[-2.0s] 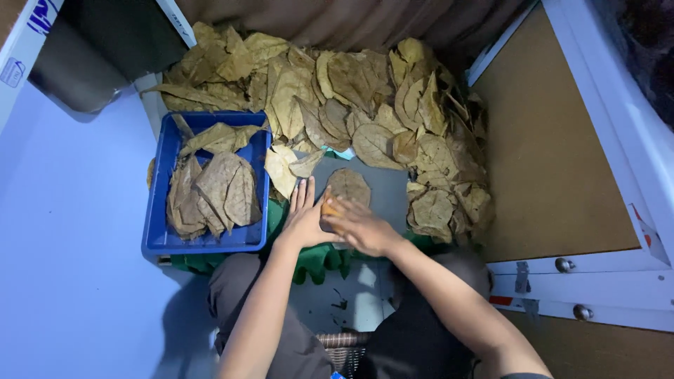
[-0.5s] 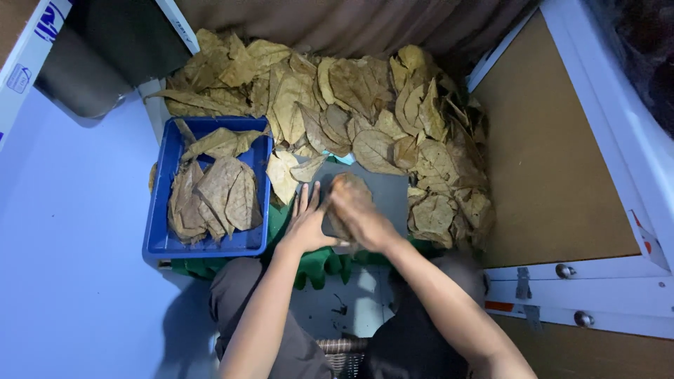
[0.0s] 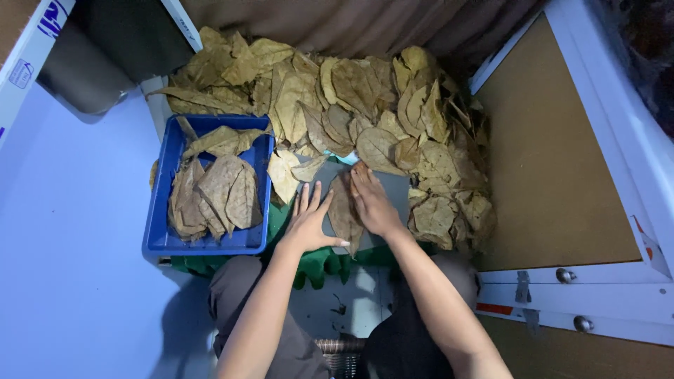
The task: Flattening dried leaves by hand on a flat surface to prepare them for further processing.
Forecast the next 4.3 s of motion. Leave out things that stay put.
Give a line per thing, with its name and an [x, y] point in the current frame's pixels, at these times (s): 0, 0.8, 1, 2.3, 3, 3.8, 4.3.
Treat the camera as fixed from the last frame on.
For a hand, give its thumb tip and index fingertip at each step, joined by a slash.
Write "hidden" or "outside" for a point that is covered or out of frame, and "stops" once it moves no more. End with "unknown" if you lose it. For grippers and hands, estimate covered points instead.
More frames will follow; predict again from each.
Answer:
orange sponge: [361, 175] [332, 196] [366, 181] [354, 186] [348, 195] [350, 208] [338, 215]
right hand: [358, 196]/[352, 171] [332, 221]/[322, 195] [364, 202]/[357, 176] [352, 209]/[346, 183] [345, 219]/[339, 190] [352, 232]/[338, 208] [344, 238]/[330, 222]

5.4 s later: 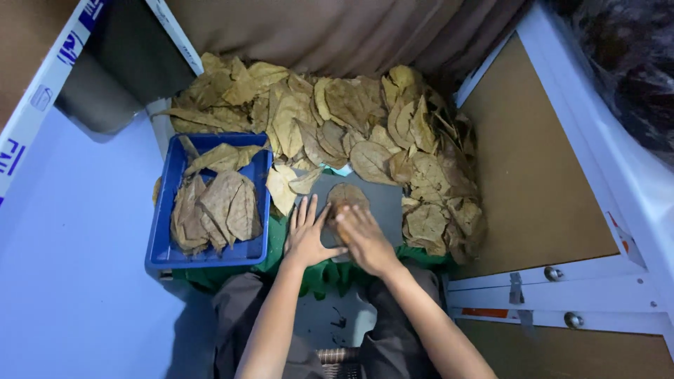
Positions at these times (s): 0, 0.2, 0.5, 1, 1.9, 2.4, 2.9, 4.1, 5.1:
orange sponge: [344, 216] [337, 218] [362, 198] [359, 197] [336, 222] [333, 228] [336, 226] [343, 211] [349, 194]
right hand: [348, 239]/[336, 215] [341, 240]/[328, 227] [360, 217]/[352, 198] [357, 220]/[349, 200] [341, 244]/[327, 228] [339, 250]/[325, 234] [341, 245]/[328, 233] [346, 231]/[334, 211] [345, 212]/[339, 193]

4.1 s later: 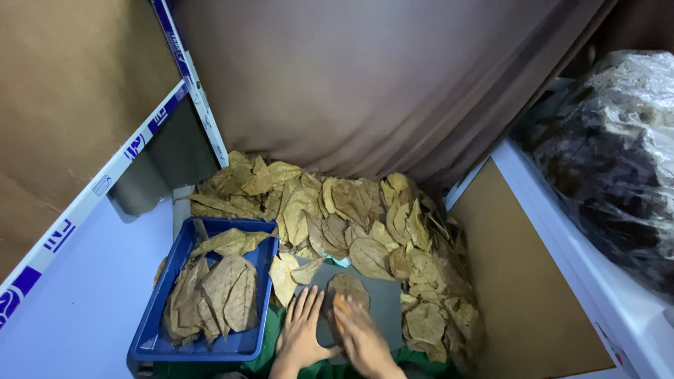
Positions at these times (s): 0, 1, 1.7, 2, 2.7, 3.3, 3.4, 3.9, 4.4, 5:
orange sponge: [342, 305] [349, 288] [350, 289] [341, 319] [337, 314] [345, 305] [347, 295] [341, 319] [337, 300] [330, 317]
right hand: [345, 328]/[334, 306] [344, 306]/[338, 286] [344, 310]/[340, 289] [331, 360]/[329, 322] [340, 341]/[328, 315] [340, 335]/[326, 314] [346, 320]/[333, 300] [345, 357]/[329, 328] [342, 330]/[326, 302] [333, 349]/[319, 323]

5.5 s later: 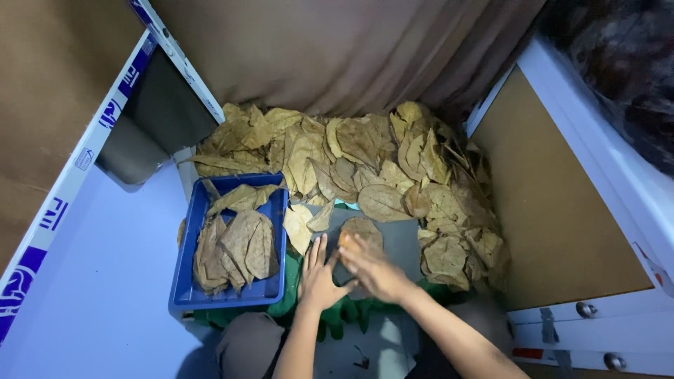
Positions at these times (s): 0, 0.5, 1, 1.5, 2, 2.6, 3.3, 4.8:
orange sponge: [348, 242] [358, 225] [354, 227] [347, 243] [339, 251] [339, 257] [352, 226] [342, 257]
right hand: [351, 267]/[335, 246] [365, 249]/[350, 227] [357, 249]/[344, 232] [352, 267]/[338, 249] [346, 274]/[331, 254] [344, 279]/[330, 255] [352, 251]/[346, 227] [345, 277]/[333, 252]

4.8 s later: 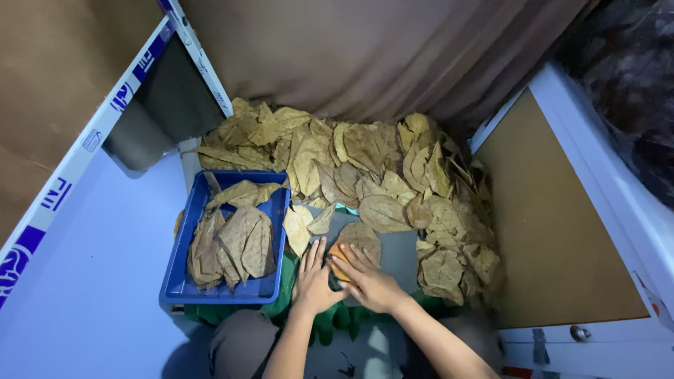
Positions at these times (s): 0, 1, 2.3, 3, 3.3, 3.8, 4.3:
orange sponge: [341, 262] [350, 239] [322, 270] [323, 262] [336, 245] [346, 236] [345, 239]
right hand: [343, 283]/[333, 257] [356, 252]/[346, 229] [331, 286]/[315, 263] [332, 274]/[316, 250] [342, 259]/[332, 234] [346, 251]/[343, 224] [351, 254]/[341, 226]

